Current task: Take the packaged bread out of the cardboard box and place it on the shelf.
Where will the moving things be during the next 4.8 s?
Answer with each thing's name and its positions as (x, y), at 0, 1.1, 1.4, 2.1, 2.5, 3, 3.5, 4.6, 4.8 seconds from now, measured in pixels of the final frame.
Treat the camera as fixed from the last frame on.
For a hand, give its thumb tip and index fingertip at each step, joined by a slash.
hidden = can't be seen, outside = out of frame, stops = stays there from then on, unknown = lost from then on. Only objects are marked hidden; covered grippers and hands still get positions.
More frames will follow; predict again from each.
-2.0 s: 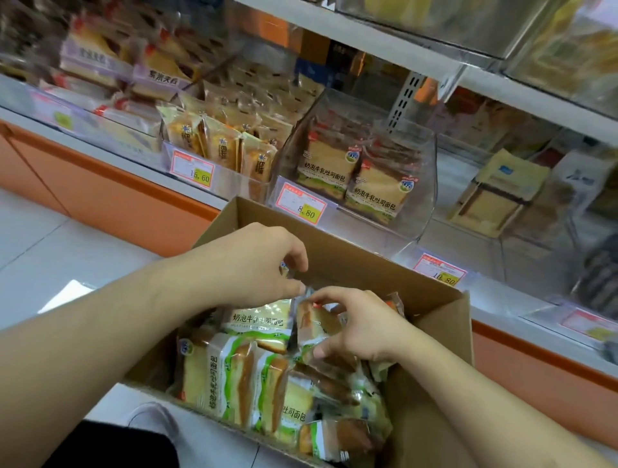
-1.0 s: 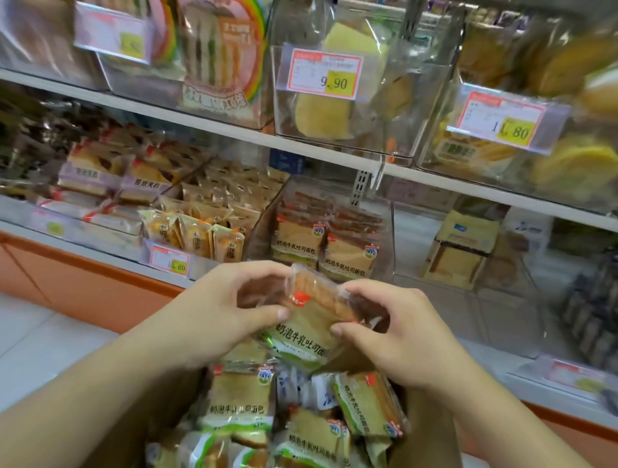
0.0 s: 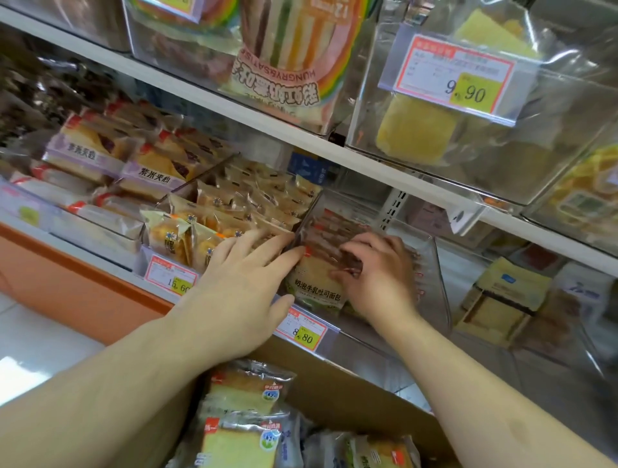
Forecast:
milk toast bread packet: (384, 454) (384, 454) (384, 454) outside outside (403, 354) (396, 296) (382, 318) (383, 320)
left hand: (294, 295)/(303, 242) (331, 380)/(343, 319) outside/(377, 411) outside/(366, 436) outside/(376, 411) (392, 384)/(406, 339) (389, 281)/(397, 248) (380, 303)/(377, 279) (381, 305)/(380, 278)
right hand: (329, 269)/(342, 247) (380, 429)/(386, 377) outside/(414, 426) outside/(380, 467) (400, 461)/(400, 450) (436, 396)/(449, 335) (417, 304)/(427, 267) (419, 312)/(417, 289) (416, 315)/(417, 289)

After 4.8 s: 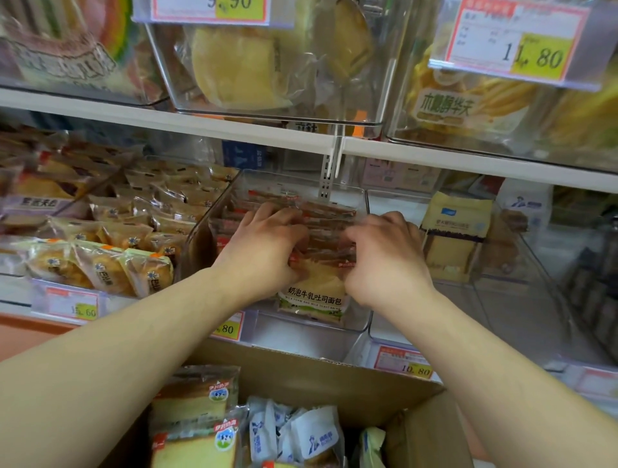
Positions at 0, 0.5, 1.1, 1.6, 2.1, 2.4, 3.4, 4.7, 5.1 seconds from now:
milk toast bread packet: (196, 449) (196, 449) (196, 449) outside (232, 398) (256, 319) (316, 303) (312, 308) (312, 308)
left hand: (309, 274)/(304, 247) (285, 330)/(283, 290) outside/(184, 410) (164, 436)/(179, 380) (181, 434)/(191, 364) (206, 346)/(220, 294) (290, 288)/(296, 260) (250, 347)/(260, 276) (141, 452)/(169, 374)
right hand: (347, 273)/(344, 247) (327, 320)/(323, 282) outside/(221, 400) outside/(228, 459) (235, 432)/(227, 390) (273, 347)/(257, 298) (341, 294)/(348, 267) (301, 349)/(321, 290) outside/(187, 454)

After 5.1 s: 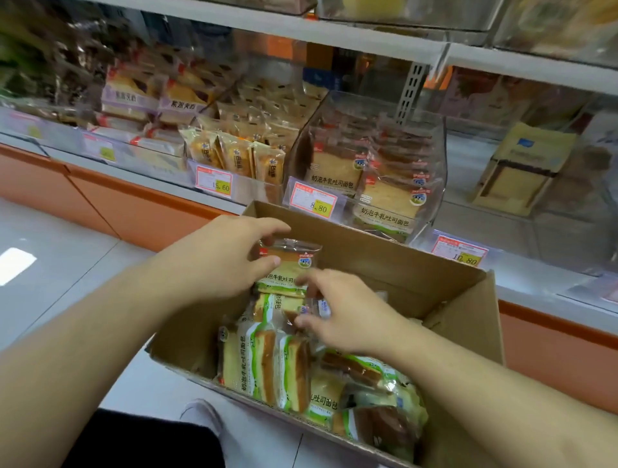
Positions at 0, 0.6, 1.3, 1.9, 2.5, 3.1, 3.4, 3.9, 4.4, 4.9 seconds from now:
milk toast bread packet: (293, 371) (293, 337) (355, 210) (340, 142) (337, 167) (345, 173) (328, 168) stops
milk toast bread packet: (287, 267) (287, 267) (287, 267) (287, 267) (287, 267) (287, 267) (287, 267) (287, 267) (276, 271) (301, 267)
left hand: (283, 255)/(295, 219) (284, 246)/(288, 234) (331, 222)/(327, 193) (323, 135)/(327, 100) (318, 164)/(325, 137) (335, 160)/(370, 140) (347, 161)/(369, 135) (283, 224)/(294, 195) (252, 214)/(252, 187) (290, 236)/(288, 201)
right hand: (293, 318)/(296, 277) (300, 324)/(306, 310) (395, 246)/(396, 224) (400, 204)/(395, 176) (404, 206)/(398, 185) (402, 202)/(395, 179) (401, 194)/(395, 161) (317, 266)/(305, 235) (281, 279)/(283, 241) (312, 249)/(317, 248)

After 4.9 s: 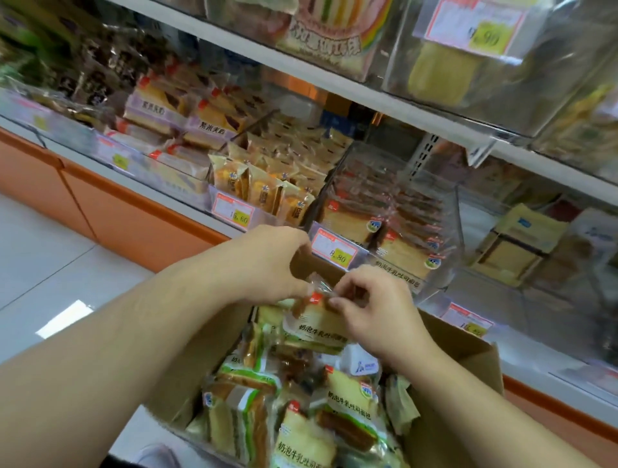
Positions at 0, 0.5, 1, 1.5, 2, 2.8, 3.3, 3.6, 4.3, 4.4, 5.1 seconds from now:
milk toast bread packet: (319, 320) (427, 240) (429, 245) (410, 260) (402, 269) stops
milk toast bread packet: (348, 405) (348, 405) (348, 405) (348, 405) (348, 405) (348, 405) (348, 405) (333, 407) (335, 344) (344, 324) (363, 211)
left hand: (317, 289)/(315, 250) (387, 239)/(410, 212) (411, 248)/(421, 224) (396, 242)/(410, 224) (389, 248)/(397, 232) (389, 246)/(405, 210) (333, 320)/(347, 288) (328, 320)/(338, 293) (362, 324)/(322, 324) (375, 325)/(336, 327) (367, 210)/(382, 169)
right hand: (330, 301)/(336, 301) (445, 242)/(452, 213) (440, 245)/(443, 225) (432, 257)/(437, 239) (419, 260)/(424, 250) (422, 267)/(425, 237) (327, 397)/(321, 348) (321, 430)/(324, 352) (337, 375)/(344, 291) (344, 367)/(354, 273) (402, 229)/(406, 206)

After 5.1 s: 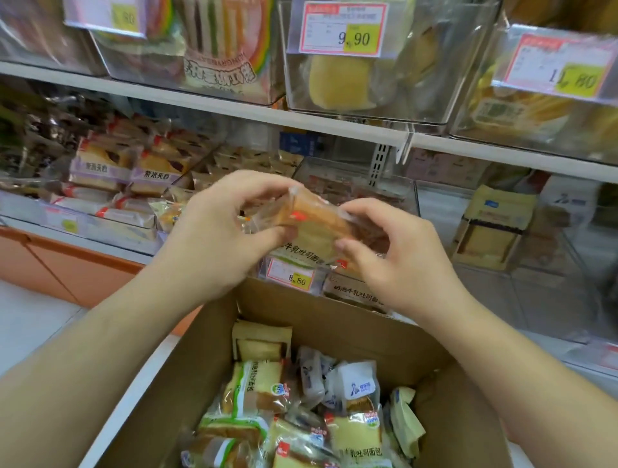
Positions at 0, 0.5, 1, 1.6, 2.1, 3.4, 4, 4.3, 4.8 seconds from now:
milk toast bread packet: (307, 230) (314, 236) (310, 244) (322, 251) (306, 251) stops
milk toast bread packet: (214, 452) (214, 452) hidden hidden hidden outside (263, 398) (308, 355) (370, 232)
left hand: (292, 232)/(300, 187) (294, 239)/(298, 208) (290, 234)/(296, 214) (287, 267)/(311, 241) (295, 260)/(313, 239) (241, 346)/(256, 315) (277, 335)/(266, 333) (296, 316)/(283, 297) (374, 276)/(348, 216)
right hand: (340, 243)/(338, 219) (337, 239)/(338, 220) (327, 245)/(330, 228) (330, 252)/(330, 226) (364, 269)/(353, 251) outside/(225, 453) (293, 364)/(291, 336) (344, 319)/(340, 305) (408, 246)/(411, 232)

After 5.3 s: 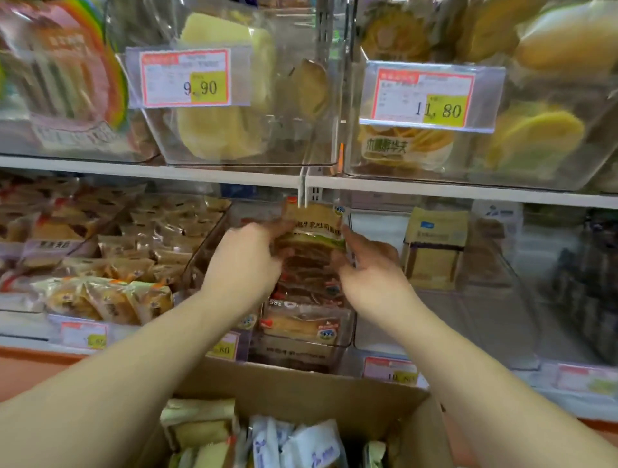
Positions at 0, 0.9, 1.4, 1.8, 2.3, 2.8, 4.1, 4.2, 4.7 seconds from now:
milk toast bread packet: (208, 456) (208, 456) (208, 456) (208, 456) (209, 464) outside (241, 263) (243, 245) (260, 224)
left hand: (290, 244)/(293, 215) (325, 243)/(323, 218) (310, 265)/(310, 228) (172, 393)/(186, 340) (120, 460)/(153, 416) (125, 445)/(145, 422) (193, 303)/(176, 249) (204, 290)/(189, 233) (232, 224)/(239, 205)
right hand: (335, 247)/(341, 220) (342, 252)/(345, 226) (332, 254)/(334, 221) (237, 378)/(232, 330) outside (217, 467)/outside (232, 318)/(233, 256) (242, 288)/(243, 238) (255, 241)/(264, 217)

